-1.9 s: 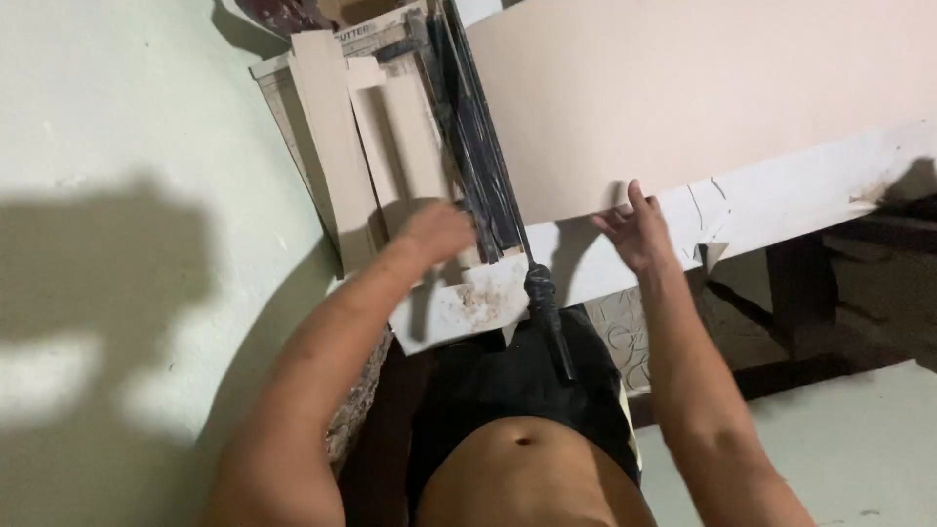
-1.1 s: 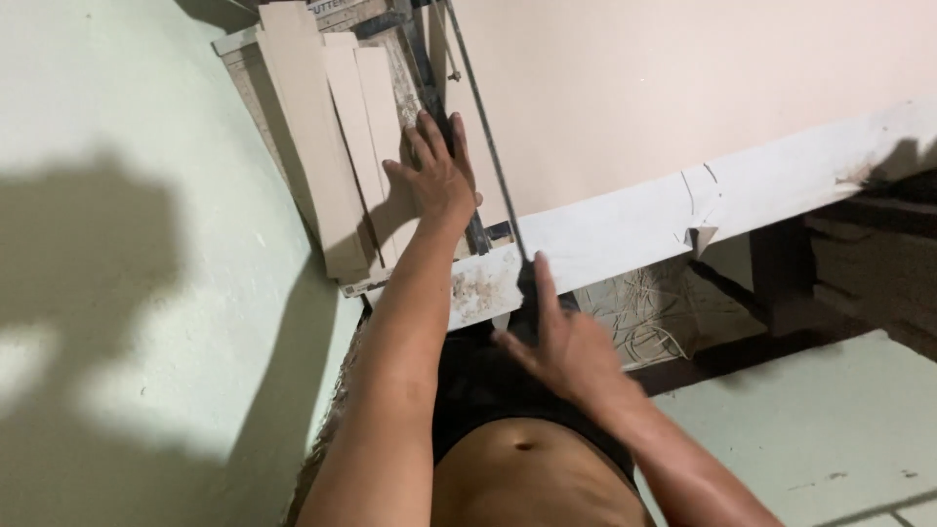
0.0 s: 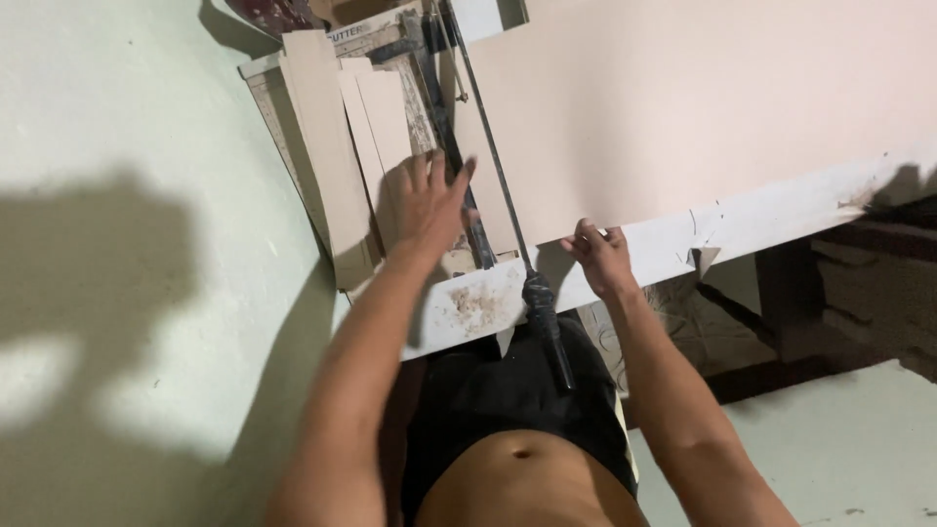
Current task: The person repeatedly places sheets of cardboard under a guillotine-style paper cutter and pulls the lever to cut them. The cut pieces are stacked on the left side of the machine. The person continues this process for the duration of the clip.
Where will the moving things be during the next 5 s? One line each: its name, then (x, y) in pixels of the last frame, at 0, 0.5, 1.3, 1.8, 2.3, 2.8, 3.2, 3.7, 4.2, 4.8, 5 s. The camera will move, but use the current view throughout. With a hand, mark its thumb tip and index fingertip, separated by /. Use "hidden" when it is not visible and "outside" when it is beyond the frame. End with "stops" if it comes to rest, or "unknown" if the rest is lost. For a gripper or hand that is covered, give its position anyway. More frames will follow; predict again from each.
guillotine cutter lever with black handle: (514, 220) (509, 219) (515, 214) (515, 214) (500, 186) (515, 215) stops
large beige cardboard sheet: (695, 110) (682, 93) (702, 104) (675, 90) (675, 90) (691, 86) (687, 98) (673, 85) (673, 85) (675, 100) (666, 93)
beige cardboard strip: hidden hidden hidden hidden (464, 124) (450, 154) (401, 160) (394, 145) hidden hidden hidden
beige cardboard strip: hidden hidden hidden hidden hidden hidden hidden hidden (473, 135) (391, 140) (391, 140)
left hand: (479, 212)/(473, 161) (483, 221)/(466, 141) (428, 244)/(431, 249) (487, 218)/(466, 137) (485, 220)/(469, 140) (460, 249)/(459, 255) (417, 243)/(427, 240) (485, 214)/(462, 133) (495, 182)/(488, 162) (467, 208)/(472, 173) (488, 217)/(466, 143)
right hand: (582, 224)/(591, 224) (514, 326)/(536, 268) (616, 216)/(623, 215) (564, 211)/(564, 236) (518, 302)/(533, 261) (624, 194)/(631, 208) (590, 209)/(597, 209) (548, 287)/(568, 223) (543, 321)/(568, 265) (592, 211)/(599, 211) (576, 206)/(574, 216)

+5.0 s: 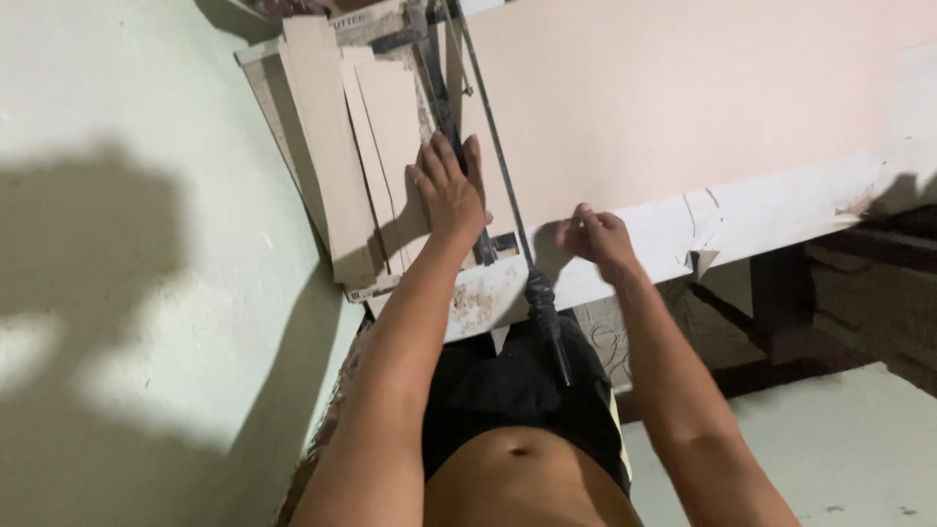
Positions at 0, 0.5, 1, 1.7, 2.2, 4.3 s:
guillotine cutter lever with black handle: (517, 217) (505, 189) (520, 216) (520, 216) (504, 194) (519, 214)
large beige cardboard sheet: (674, 100) (684, 99) (688, 86) (673, 99) stops
beige cardboard strip: hidden (473, 126) (433, 148) (396, 141) hidden hidden
left hand: (490, 220)/(470, 144) (490, 220)/(474, 141) (468, 245)/(468, 259) (486, 216)/(465, 139) (485, 210)/(469, 134) (487, 242)/(496, 227)
right hand: (578, 210)/(576, 220) (529, 303)/(539, 257) (644, 185)/(648, 205) (584, 208)/(581, 223) (523, 301)/(540, 256) (598, 277)/(602, 254)

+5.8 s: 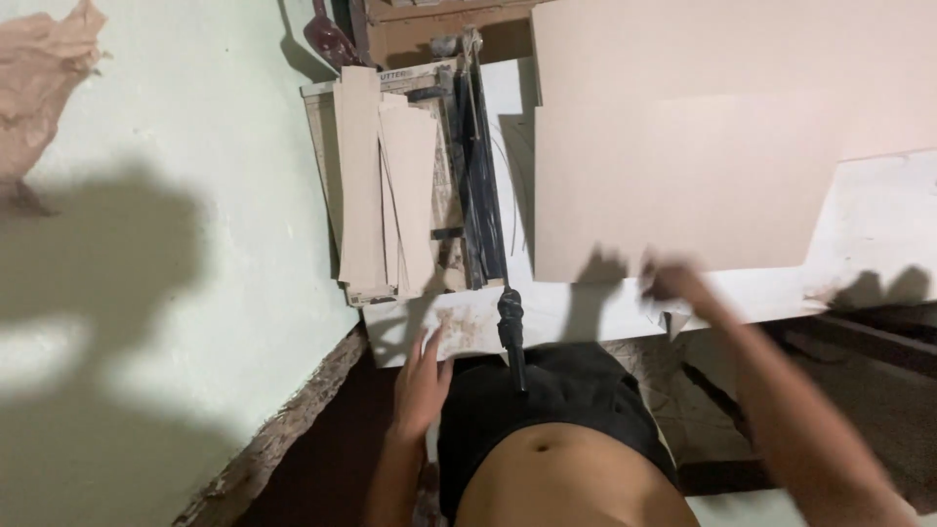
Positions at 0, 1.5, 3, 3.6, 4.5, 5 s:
large beige cardboard sheet: (681, 187) (619, 162) (632, 156) (605, 167) (608, 162) (595, 179)
beige cardboard strip: hidden hidden hidden hidden (474, 168) (406, 165)
left hand: (447, 360)/(439, 329) (489, 232)/(474, 170) (430, 247)/(438, 238) (479, 238)/(472, 186) (473, 222)/(469, 226) (452, 243)/(462, 208)
right hand: (662, 262)/(653, 271) (555, 237)/(550, 259) (585, 241)/(582, 248) (551, 248)/(555, 254) (535, 292)/(558, 280) (556, 264)/(561, 266)

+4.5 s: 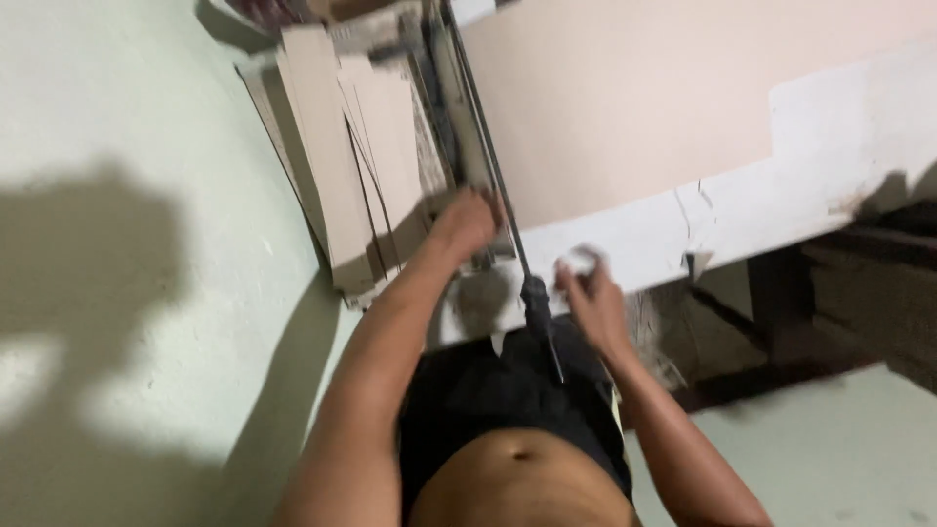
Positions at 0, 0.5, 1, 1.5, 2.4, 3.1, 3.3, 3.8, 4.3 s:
guillotine cutter lever with black handle: (512, 220) (512, 220) (503, 201) (498, 185) (512, 217) (501, 188) (511, 216) stops
large beige cardboard sheet: (627, 102) (607, 123) (608, 108) (608, 108) (603, 118) (596, 110) (596, 110) (596, 125) (572, 114)
beige cardboard strip: (468, 135) (386, 142) (386, 142) hidden hidden hidden hidden hidden hidden
beige cardboard strip: hidden hidden hidden hidden hidden (468, 123) (468, 123) (399, 169) (388, 151)
left hand: (477, 199)/(474, 205) (455, 225)/(460, 183) (488, 222)/(466, 147) (488, 223)/(465, 148) (452, 223)/(463, 193) (482, 219)/(464, 144) (489, 209)/(479, 176) (426, 243)/(432, 237) (483, 215)/(461, 155)
right hand: (560, 268)/(579, 247) (570, 224)/(574, 225) (513, 314)/(537, 264) (519, 297)/(528, 260) (580, 222)/(584, 217) (530, 302)/(533, 256) (526, 323)/(550, 267) (605, 215)/(614, 217) (560, 230)/(559, 237)

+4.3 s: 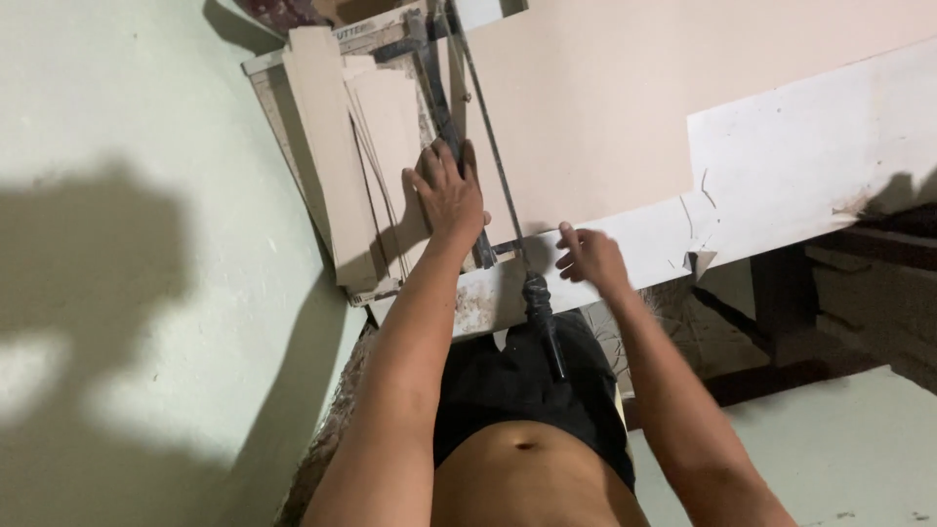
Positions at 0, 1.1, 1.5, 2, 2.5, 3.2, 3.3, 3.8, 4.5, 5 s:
guillotine cutter lever with black handle: (514, 220) (514, 220) (514, 220) (504, 184) (517, 214) (517, 214) (517, 214) (517, 214) (517, 214) (503, 199)
large beige cardboard sheet: (574, 117) (580, 141) (564, 120) (579, 111) (576, 124) (550, 109) (550, 109) (550, 109) (531, 117) (540, 112)
beige cardboard strip: hidden hidden hidden (475, 127) (439, 153) (400, 140) (400, 140) hidden hidden hidden
beige cardboard strip: hidden hidden hidden hidden hidden hidden hidden (479, 130) (387, 143) (387, 143)
left hand: (486, 217)/(465, 158) (438, 237)/(451, 223) (487, 212)/(467, 144) (487, 214)/(470, 140) (477, 250)/(470, 257) (486, 211)/(460, 139) (487, 213)/(461, 137) (491, 199)/(496, 162) (484, 205)/(467, 149) (483, 212)/(461, 138)
right hand: (562, 232)/(562, 239) (598, 225)/(607, 228) (568, 218)/(565, 232) (529, 295)/(539, 263) (605, 210)/(625, 215) (554, 234)/(557, 241) (531, 295)/(554, 237) (541, 315)/(564, 271) (565, 214)/(567, 216) (525, 312)/(541, 260)

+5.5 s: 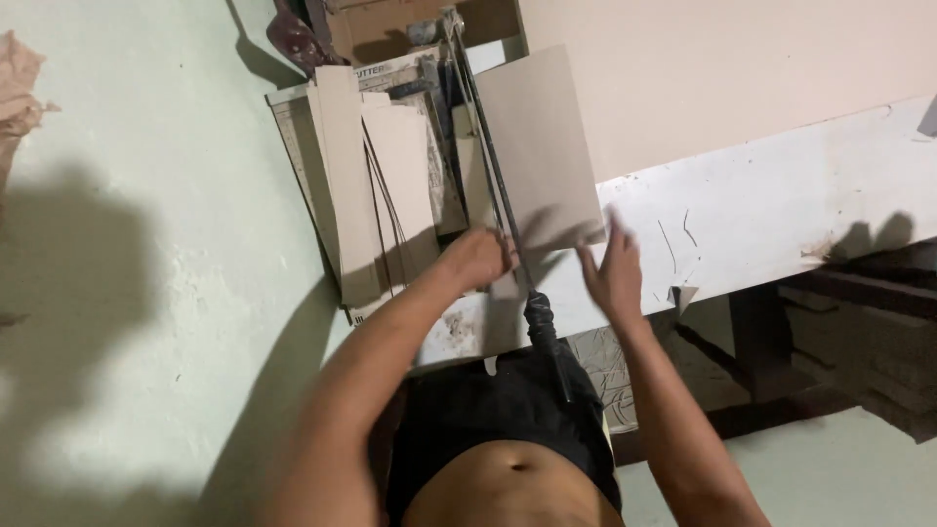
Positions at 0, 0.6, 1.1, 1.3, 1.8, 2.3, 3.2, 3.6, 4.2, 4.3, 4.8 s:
guillotine cutter lever with black handle: (515, 242) (515, 242) (509, 236) (511, 232) (504, 226) (515, 239) (510, 243) (500, 216) (509, 248) stops
large beige cardboard sheet: (542, 149) (516, 161) (521, 165) (521, 165) (521, 165) (521, 148) (510, 161) (510, 161) (515, 164) (511, 162) (499, 184)
beige cardboard strip: (474, 179) (390, 178) (390, 178) (390, 178) hidden hidden hidden hidden hidden hidden hidden
beige cardboard strip: hidden hidden hidden hidden (475, 162) (424, 186) (407, 176) (407, 176) hidden hidden hidden
beige cardboard strip: hidden hidden hidden hidden hidden hidden hidden (475, 159) (444, 187) (402, 188) (398, 185)
left hand: (506, 261)/(492, 271) (487, 235)/(473, 181) (479, 242)/(474, 171) (471, 235)/(477, 168) (481, 239)/(471, 174) (459, 278)/(460, 284) (478, 248)/(465, 182) (482, 248)/(469, 180) (476, 275)/(473, 283) (445, 278)/(453, 277) (465, 232)/(472, 204)
right hand: (575, 245)/(603, 218) (578, 231)/(578, 203) (517, 329)/(539, 285) (518, 332)/(537, 286) (517, 325)/(534, 285) (573, 229)/(587, 198) (506, 345)/(534, 290) (517, 328)/(525, 286) (522, 256)/(560, 227) (527, 260)/(555, 229) (518, 266)/(524, 264)

